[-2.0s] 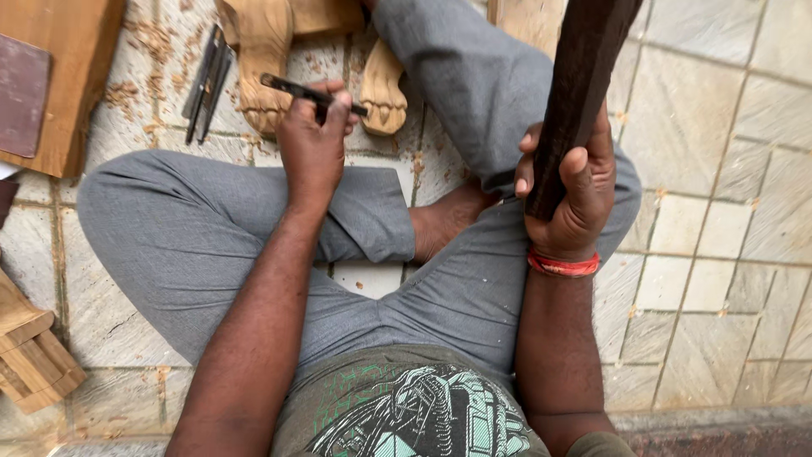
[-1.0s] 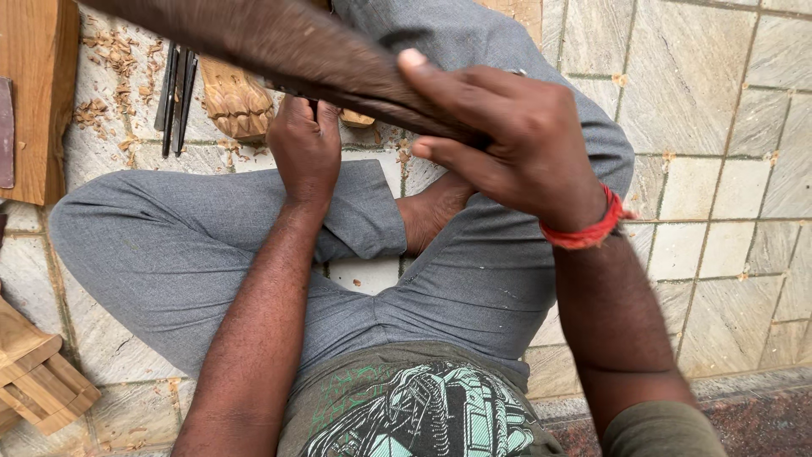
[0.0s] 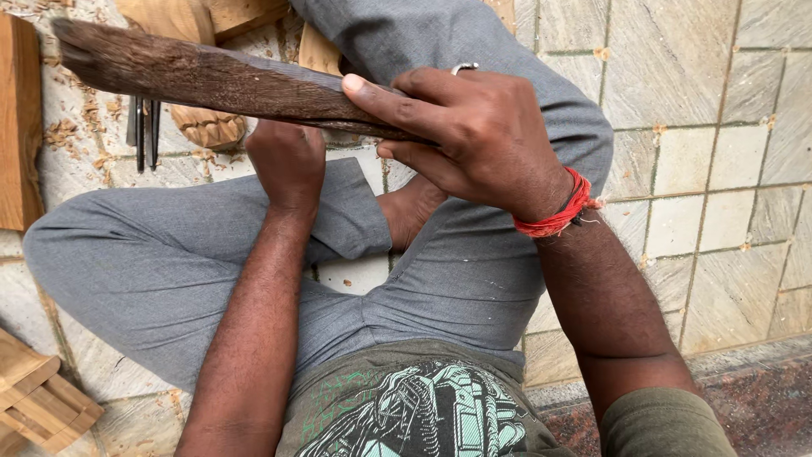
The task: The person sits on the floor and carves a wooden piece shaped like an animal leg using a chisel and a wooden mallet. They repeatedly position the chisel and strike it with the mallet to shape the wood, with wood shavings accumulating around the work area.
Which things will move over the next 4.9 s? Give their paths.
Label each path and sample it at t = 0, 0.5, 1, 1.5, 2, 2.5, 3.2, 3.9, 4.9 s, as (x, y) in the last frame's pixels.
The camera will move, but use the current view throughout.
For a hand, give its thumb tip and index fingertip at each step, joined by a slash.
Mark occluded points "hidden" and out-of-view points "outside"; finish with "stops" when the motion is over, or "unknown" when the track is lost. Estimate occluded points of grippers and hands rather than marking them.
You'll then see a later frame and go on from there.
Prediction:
dark wooden stick mallet: (260, 88) (278, 76) (277, 75) (261, 97) (290, 47) (271, 72) (547, 71) (498, 120) (527, 107)
flat dark steel chisel: hidden hidden (287, 117) (273, 112) (258, 106) (270, 116) (391, 98) (378, 110) (373, 115)
left hand: (308, 118)/(303, 119) (294, 100)/(294, 108) (298, 103)/(293, 107) (314, 120)/(303, 107) (291, 96)/(292, 93) (300, 112)/(298, 123) (413, 106)/(420, 90) (401, 111)/(398, 115) (398, 118)/(396, 121)
right hand: (381, 152)/(350, 84) (389, 147)/(367, 74) (395, 152)/(383, 79) (380, 164)/(361, 98) (406, 144)/(407, 71) (401, 163)/(398, 85) (515, 190)/(511, 146) (449, 228)/(498, 180) (469, 240)/(529, 189)

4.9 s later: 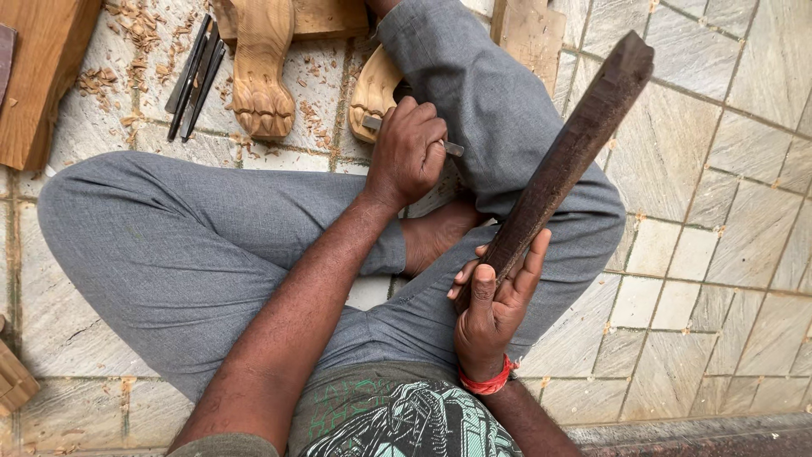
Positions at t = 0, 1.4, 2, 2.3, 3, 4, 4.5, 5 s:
dark wooden stick mallet: (562, 165) (620, 127) (611, 117) (595, 111) (561, 108) (338, 135) (333, 130) (383, 96)
flat dark steel chisel: (414, 136) (300, 89) (301, 107) (314, 115) (319, 118) hidden hidden (296, 105)
left hand: (436, 144)/(433, 147) (316, 86)/(314, 57) (326, 97)/(333, 90) (335, 111)/(335, 108) (339, 112)/(333, 109) (349, 118)/(339, 110) (353, 115)/(337, 107) (321, 113)/(304, 92)
right hand: (486, 269)/(545, 234) (526, 239)/(584, 210) (528, 213)/(588, 185) (520, 207)/(576, 181) (497, 211)/(556, 173) (413, 193)/(411, 121) (424, 186)/(421, 127) (454, 173)/(469, 107)

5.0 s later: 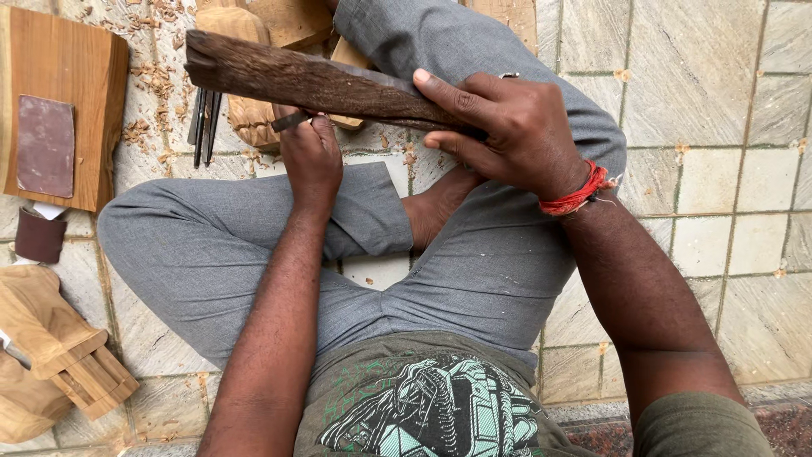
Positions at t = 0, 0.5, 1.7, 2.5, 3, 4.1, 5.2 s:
dark wooden stick mallet: (336, 89) (307, 145) (317, 154) (261, 77) (238, 130) (222, 128) (282, 81)
flat dark steel chisel: (297, 119) hidden (317, 125) (303, 121) hidden (306, 143) (294, 131)
left hand: (320, 121)/(302, 106) (336, 127)/(321, 120) (325, 128)/(324, 120) (321, 108)/(318, 109) (339, 118)/(346, 128) (335, 121)/(345, 127) (314, 112)/(313, 109)
right hand: (427, 147)/(418, 79) (405, 176)/(382, 124) (400, 175)/(367, 141) (370, 145)/(352, 49) (310, 136)/(243, 80) (327, 146)/(257, 68) (408, 132)/(387, 42)

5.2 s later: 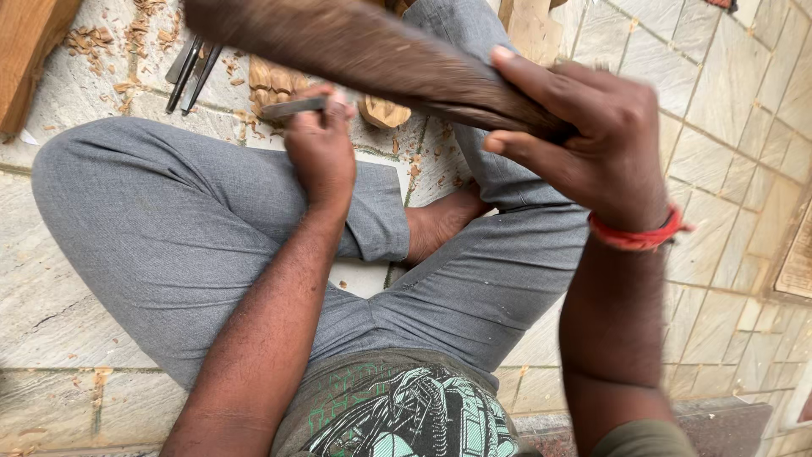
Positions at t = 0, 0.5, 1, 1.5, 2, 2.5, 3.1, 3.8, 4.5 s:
dark wooden stick mallet: (378, 57) (637, 107) (622, 128) (610, 126) (594, 133) (408, 84) (398, 74) (454, 82) (401, 78)
flat dark steel chisel: (304, 107) (329, 113) (332, 98) (354, 100) (356, 87) hidden hidden (355, 88) hidden
left hand: (334, 94)/(331, 90) (366, 109)/(364, 106) (361, 103)/(353, 99) (379, 118)/(368, 107) (380, 97)/(369, 85) (369, 115)/(364, 110) (378, 118)/(370, 125) (376, 95)/(368, 86) (384, 126)/(379, 123)
right hand: (491, 148)/(512, 60) (627, 167)/(602, 143) (633, 159)/(598, 151) (621, 158)/(590, 143) (597, 161)/(587, 125) (466, 176)/(487, 108) (460, 169)/(484, 112) (483, 178)/(519, 113) (464, 177)/(486, 115)

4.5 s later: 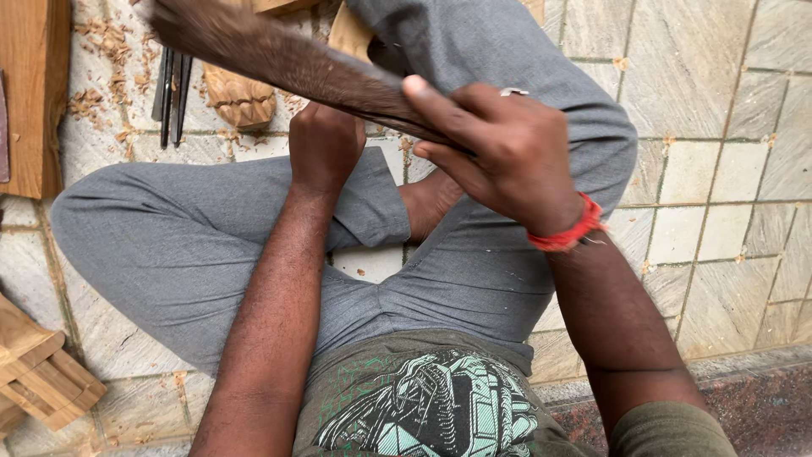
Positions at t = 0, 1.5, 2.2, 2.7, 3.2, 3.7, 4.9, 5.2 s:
dark wooden stick mallet: (304, 66) (411, 47) (512, 32) (506, 27) (509, 24) (505, 29) (500, 41) (495, 33)
flat dark steel chisel: hidden (291, 76) (316, 99) (317, 107) (284, 91) (303, 92) (340, 43) (355, 47)
left hand: (359, 107)/(351, 105) (323, 77)/(323, 74) (333, 92)/(332, 82) (332, 91)/(335, 81) (322, 85)/(308, 83) (335, 90)/(327, 85) (347, 59)/(343, 37) (357, 53)/(360, 49)
right hand: (417, 154)/(410, 81) (457, 139)/(482, 71) (508, 92)/(540, 38) (501, 96)/(537, 34) (504, 95)/(541, 34) (499, 97)/(535, 35) (494, 100)/(530, 43) (491, 96)/(524, 41)

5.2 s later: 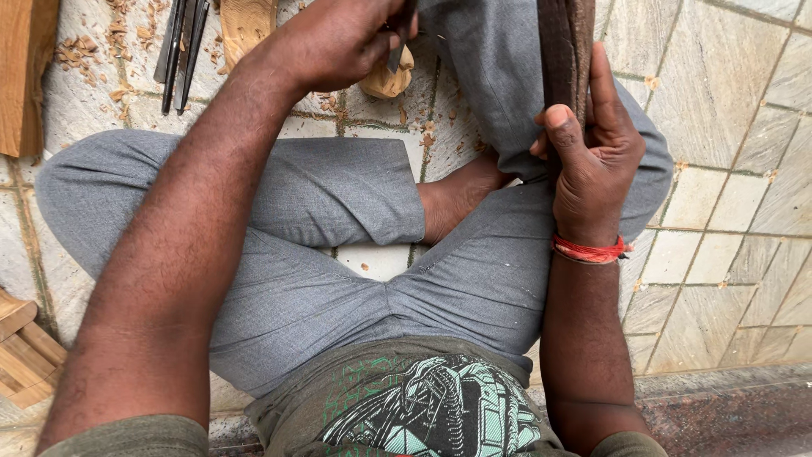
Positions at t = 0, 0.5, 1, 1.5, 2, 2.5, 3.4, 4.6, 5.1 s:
dark wooden stick mallet: (566, 44) (562, 41) (541, 41) (520, 43) (536, 42) (488, 41) (478, 41) (461, 50) (554, 59)
flat dark steel chisel: (401, 32) (406, 34) (413, 34) (414, 30) (409, 33) (412, 33) (402, 45) (396, 52) (340, 50)
left hand: (402, 38)/(407, 34) (398, 39)/(411, 37) (401, 48)/(406, 39) (396, 46)/(397, 48) (397, 46)/(402, 42) (395, 47)/(406, 43) (389, 60)/(397, 60) (384, 70)/(381, 70) (372, 49)/(361, 51)
right hand: (550, 112)/(593, 59) (548, 109)/(588, 56) (530, 127)/(579, 62) (524, 135)/(572, 74) (521, 130)/(574, 67) (498, 138)/(546, 71) (486, 153)/(540, 88) (486, 169)/(531, 105) (541, 150)/(592, 96)

